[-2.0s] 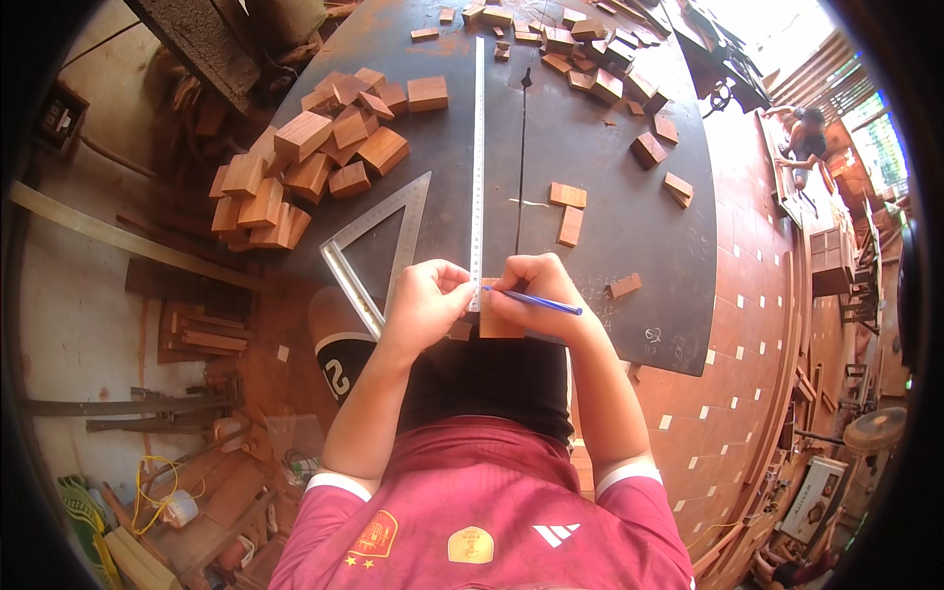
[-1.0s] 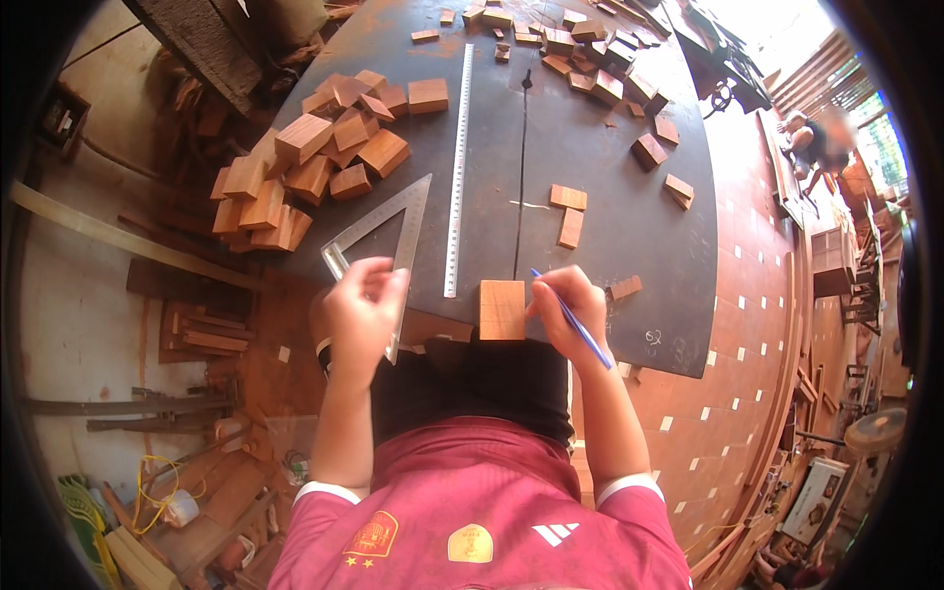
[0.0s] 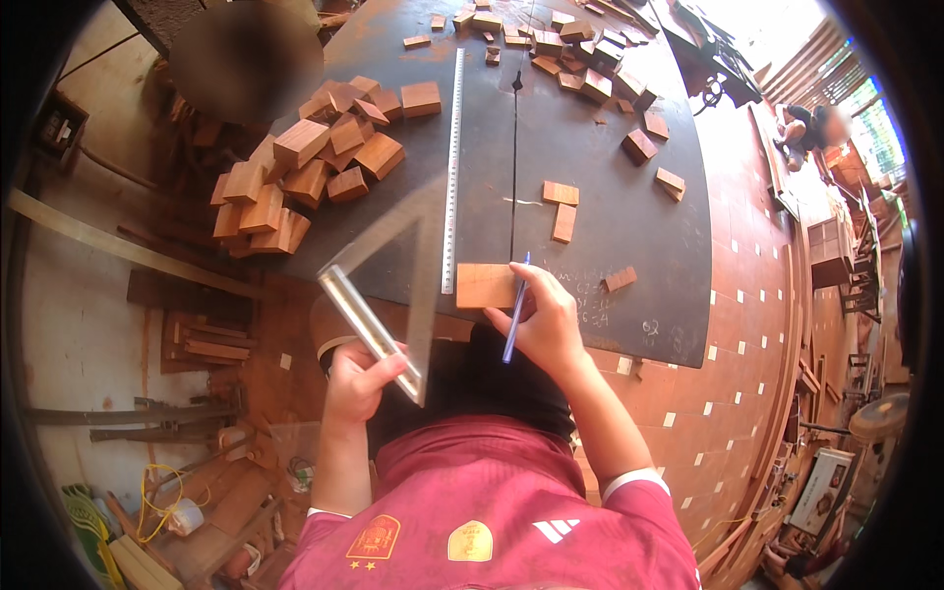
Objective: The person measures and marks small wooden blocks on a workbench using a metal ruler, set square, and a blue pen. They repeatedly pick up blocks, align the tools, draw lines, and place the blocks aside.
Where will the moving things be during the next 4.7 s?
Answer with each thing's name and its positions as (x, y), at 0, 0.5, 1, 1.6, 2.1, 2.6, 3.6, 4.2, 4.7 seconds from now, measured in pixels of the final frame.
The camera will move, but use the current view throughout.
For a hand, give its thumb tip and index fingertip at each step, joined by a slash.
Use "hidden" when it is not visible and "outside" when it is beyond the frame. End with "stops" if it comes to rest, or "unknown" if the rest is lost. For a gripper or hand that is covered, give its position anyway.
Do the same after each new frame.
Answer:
blue pen: (516, 308) (567, 312) (553, 290) (553, 285) (553, 286) (548, 291) (545, 294) (543, 295) (537, 322)
metal triangular set square: (392, 288) (441, 289) stops
left hand: (397, 361)/(399, 349) (438, 356)/(440, 353) (440, 355)/(440, 353) stops
right hand: (494, 312)/(512, 265) (536, 282)/(538, 268) (513, 273)/(517, 270) (513, 269)/(515, 269) (514, 269)/(515, 270) (512, 272)/(512, 271) (509, 271)/(509, 270) (509, 273)/(510, 270) (499, 303)/(500, 298)

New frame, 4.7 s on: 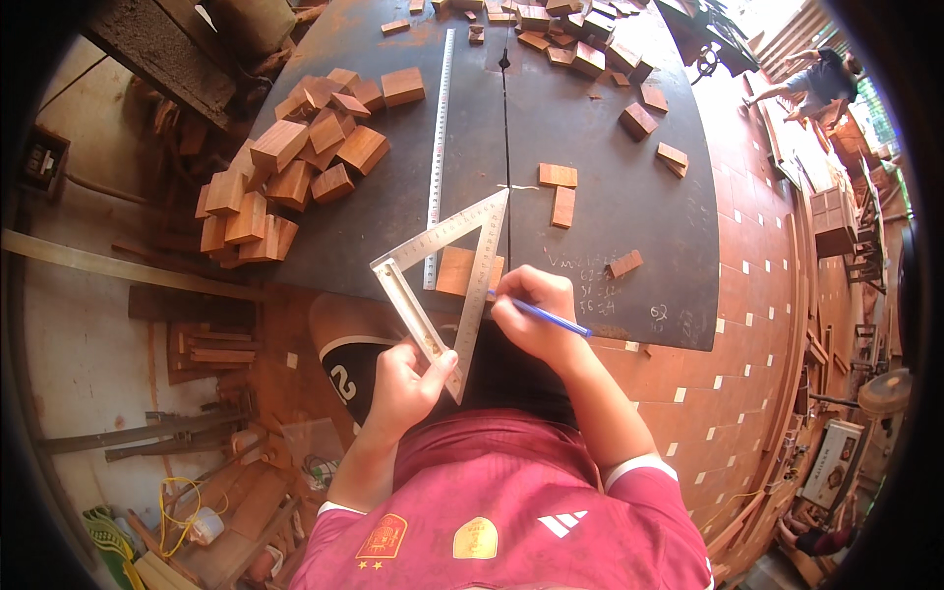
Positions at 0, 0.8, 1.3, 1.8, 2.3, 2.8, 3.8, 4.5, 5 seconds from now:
blue pen: (541, 314) (602, 311) (626, 334) (617, 337) (618, 335) (616, 334) stops
long metal ruler: (438, 153) (438, 153) (438, 153) (438, 153) (438, 153) (438, 153) (438, 153) (438, 148) (439, 132)
metal triangular set square: (445, 285) (367, 262) (380, 229) (380, 229) (380, 229) (380, 229) (380, 229) (380, 229) (374, 200)
light brown wooden block: (469, 273) (469, 273) (469, 273) (471, 271) (410, 237) (508, 276) (462, 285) stops
left hand: (449, 355)/(448, 354) (365, 323)/(368, 326) (411, 290)/(374, 254) (488, 292)/(448, 228) (344, 239)/(417, 207) (526, 312)/(493, 236) (434, 265)/(416, 275) (427, 267)/(409, 274) (414, 230)/(411, 239)
right hand: (500, 296)/(501, 291) (566, 280)/(567, 278) (611, 297)/(616, 295) (603, 299)/(608, 297) (604, 299)/(608, 296) (602, 299)/(605, 294) stops

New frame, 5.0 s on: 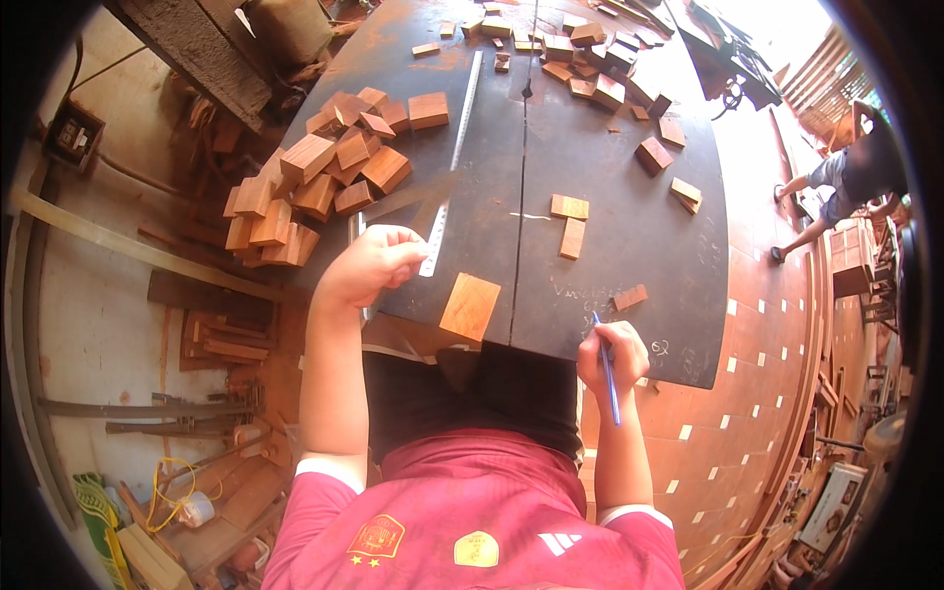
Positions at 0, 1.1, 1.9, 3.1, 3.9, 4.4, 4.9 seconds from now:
blue pen: (608, 369) (508, 323) (524, 325) (524, 328) (521, 331) (526, 320) (522, 320)
long metal ruler: (456, 159) (468, 208) (459, 188) hidden (469, 200) stops
metal triangular set square: (392, 218) (395, 250) stops
left hand: (428, 250)/(424, 258) (436, 321)/(435, 323) (454, 317)/(454, 312) unknown
right hand: (598, 330)/(601, 327) (477, 340)/(491, 282) (495, 342)/(502, 287) (482, 328)/(496, 326) (482, 332)/(498, 331) (483, 316)/(504, 315) (482, 316)/(503, 313)

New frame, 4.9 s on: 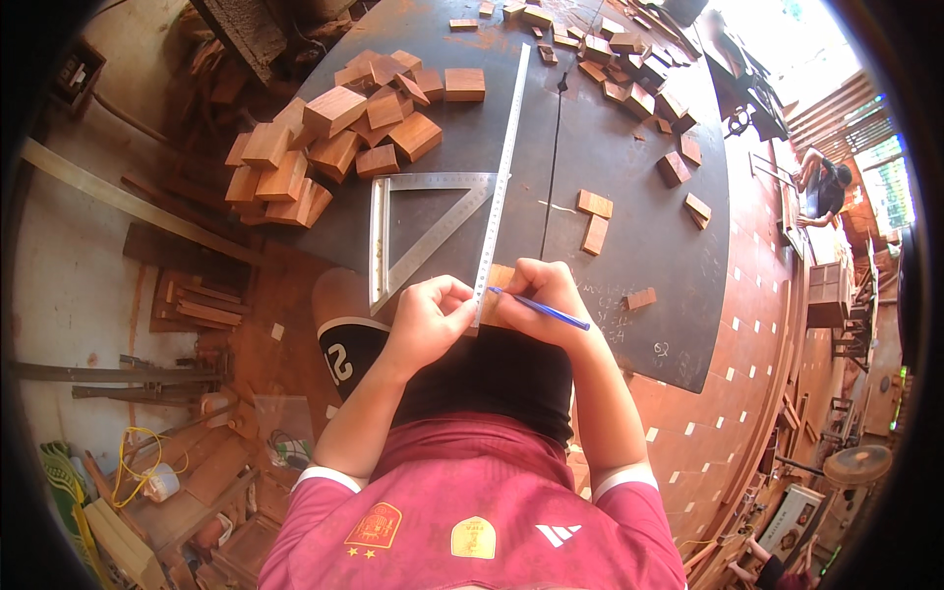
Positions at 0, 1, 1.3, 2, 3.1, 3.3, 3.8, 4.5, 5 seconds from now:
long metal ruler: (501, 181) (495, 157) stops
metal triangular set square: (417, 223) (417, 223) (416, 228) (438, 250) (461, 272) stops
left hand: (473, 303)/(472, 301) (379, 261)/(357, 263) (385, 267)/(381, 269) (423, 311)/(424, 297) (467, 334)/(459, 331) (467, 336)/(460, 334) (472, 332)/(462, 331) (473, 333)/(463, 332) (469, 336)/(466, 323)
right hand: (501, 300)/(522, 300) (497, 332)/(517, 272) (496, 328)/(539, 263) (504, 321)/(544, 269) (523, 281)/(527, 279) (519, 284)/(528, 285) unknown

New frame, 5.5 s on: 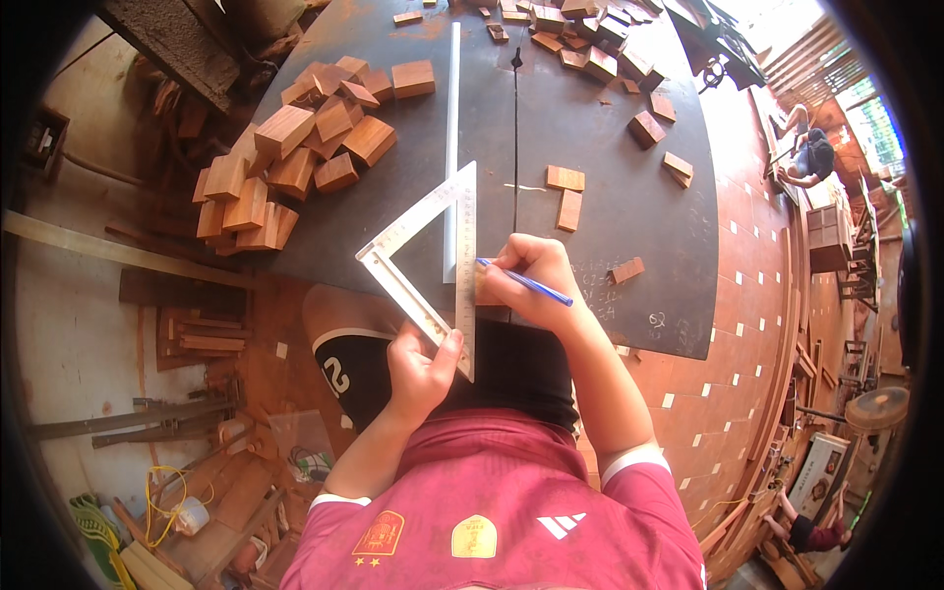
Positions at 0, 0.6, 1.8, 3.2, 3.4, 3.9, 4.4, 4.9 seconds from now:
blue pen: (525, 282) (516, 341) (545, 280) (540, 283) (542, 283) (544, 283) (540, 357) (640, 327)
metal triangular set square: (435, 267) (435, 267) (449, 265) (451, 264) (451, 264) (450, 265) (449, 266) (376, 251)
left hand: (454, 333)/(449, 320) (458, 331)/(446, 328) (472, 333)/(464, 324) (473, 331)/(465, 327) (475, 329)/(464, 329) (472, 332)/(465, 327) (470, 333)/(461, 325) (372, 314)/(367, 308)
right hand: (489, 271)/(504, 277) (489, 327)/(506, 329) (511, 265)/(519, 270) (507, 265)/(518, 273) (509, 267)/(518, 273) (509, 267)/(519, 273) (511, 344)/(524, 345) (619, 294)/(626, 297)

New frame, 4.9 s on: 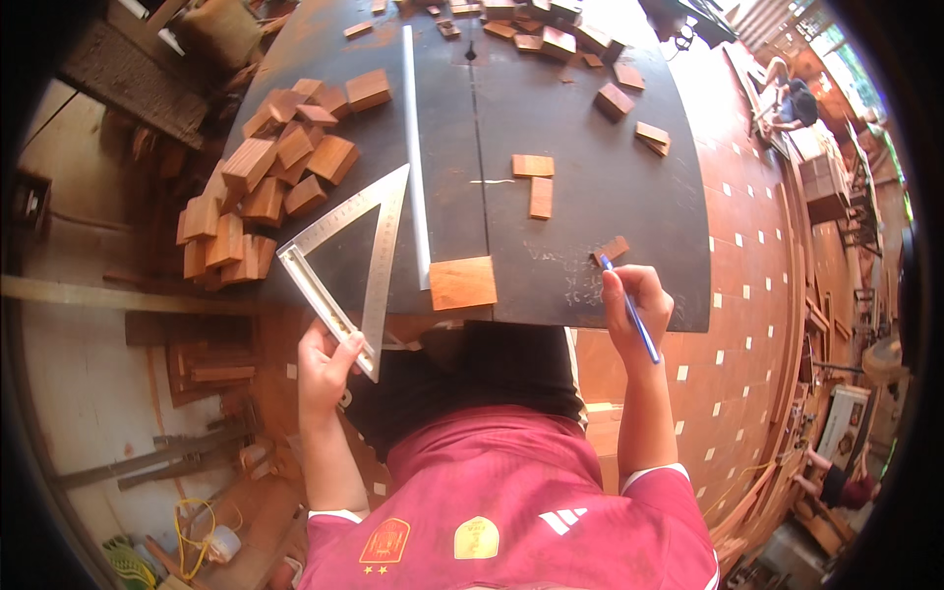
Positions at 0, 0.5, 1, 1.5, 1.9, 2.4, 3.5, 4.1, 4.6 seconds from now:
light brown wooden block: (463, 283) (463, 283) (463, 282) (464, 295) (427, 348) (446, 415) (266, 256) hidden hidden
left hand: (357, 330)/(353, 324) (419, 314)/(357, 269) (479, 308)/(418, 248) (474, 332)/(424, 252) (420, 389)/(401, 283) (377, 437)/(460, 353) (300, 266)/(233, 222) (235, 122)/(226, 130) (231, 120)/(221, 150)
right hand: (603, 276)/(612, 278) (633, 277)/(642, 272) (627, 285)/(636, 279) (630, 284)/(638, 278) (630, 284)/(637, 278) (632, 283)/(636, 274) (642, 281)/(643, 275) (631, 287)/(636, 281) (626, 288)/(633, 281)

